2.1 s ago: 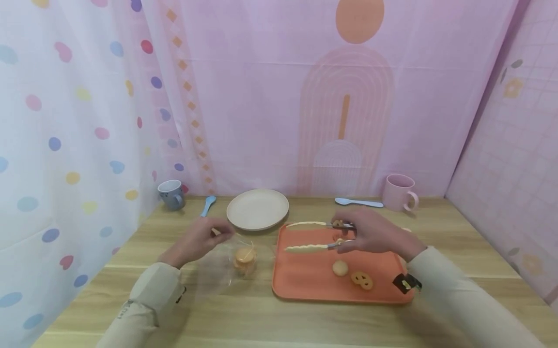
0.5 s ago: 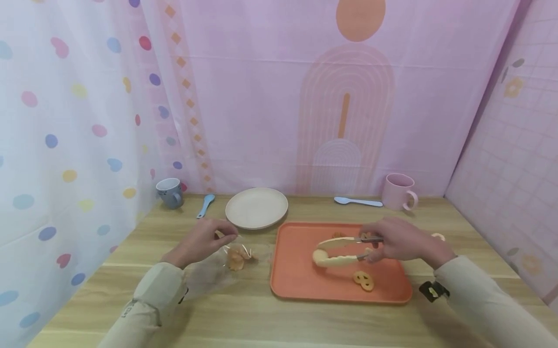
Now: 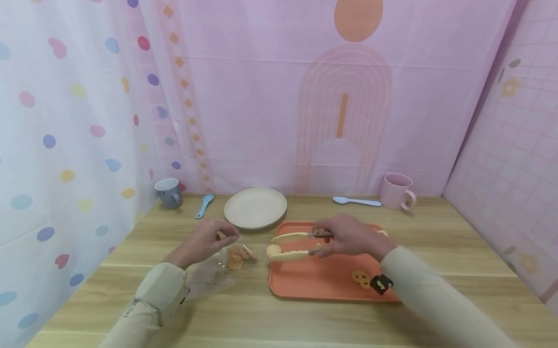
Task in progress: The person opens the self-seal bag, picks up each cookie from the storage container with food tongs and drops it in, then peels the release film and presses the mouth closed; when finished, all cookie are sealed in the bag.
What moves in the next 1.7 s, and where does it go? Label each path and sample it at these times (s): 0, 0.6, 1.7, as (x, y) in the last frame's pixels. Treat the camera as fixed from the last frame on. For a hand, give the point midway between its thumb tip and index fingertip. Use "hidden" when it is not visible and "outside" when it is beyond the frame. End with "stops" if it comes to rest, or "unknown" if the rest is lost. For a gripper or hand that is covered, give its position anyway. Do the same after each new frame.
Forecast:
cream food tongs: (318, 244) (293, 244) (280, 245)
round cookie: (274, 250) (252, 249) (235, 251)
right hand: (301, 247) (279, 248) (264, 247)

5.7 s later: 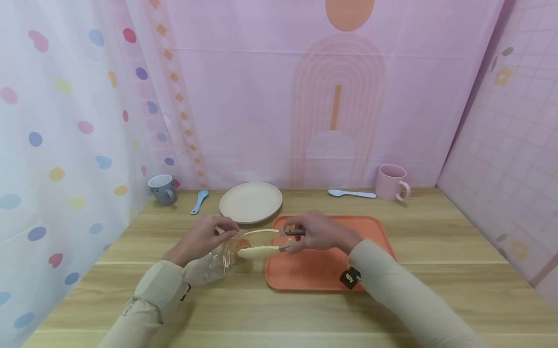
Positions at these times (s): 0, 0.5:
cream food tongs: (288, 241) (276, 241)
dark brown pretzel cookie: (243, 245) (232, 248)
right hand: (275, 245) (263, 243)

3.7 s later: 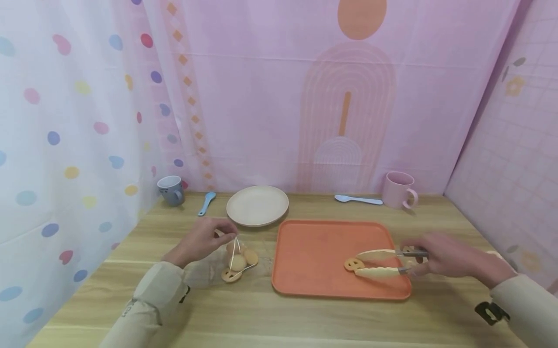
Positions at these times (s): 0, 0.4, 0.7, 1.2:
cream food tongs: (410, 263) (383, 248) (363, 243) (342, 237)
golden pretzel cookie: (353, 265) (331, 255) (313, 248) (294, 243)
right hand: (389, 266) (363, 252) (345, 244) (329, 240)

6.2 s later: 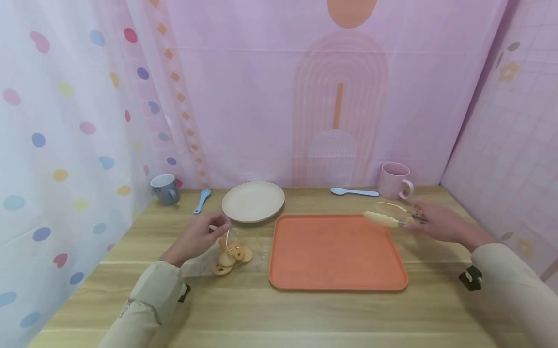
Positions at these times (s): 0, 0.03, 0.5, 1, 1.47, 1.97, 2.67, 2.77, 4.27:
cream food tongs: (416, 220) (416, 220) (426, 222) (427, 227) (426, 230) (426, 231) (431, 236) stops
golden pretzel cookie: (236, 251) (236, 251) (237, 252) (236, 252) (237, 251) (236, 252) (238, 253) (238, 253) (246, 263)

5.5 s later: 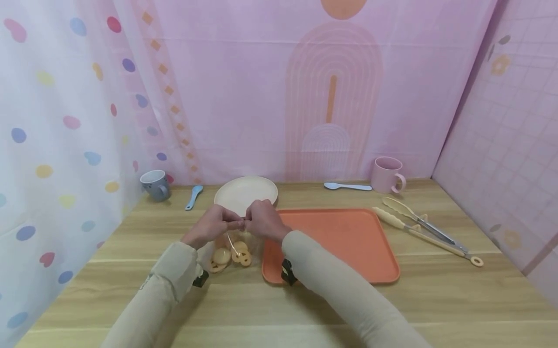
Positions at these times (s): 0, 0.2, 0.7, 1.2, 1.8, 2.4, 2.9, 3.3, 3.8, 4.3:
right hand: (234, 225) (232, 226) (239, 219) (231, 221) (226, 223) (229, 221) (241, 217) (231, 220) (227, 221) (224, 221)

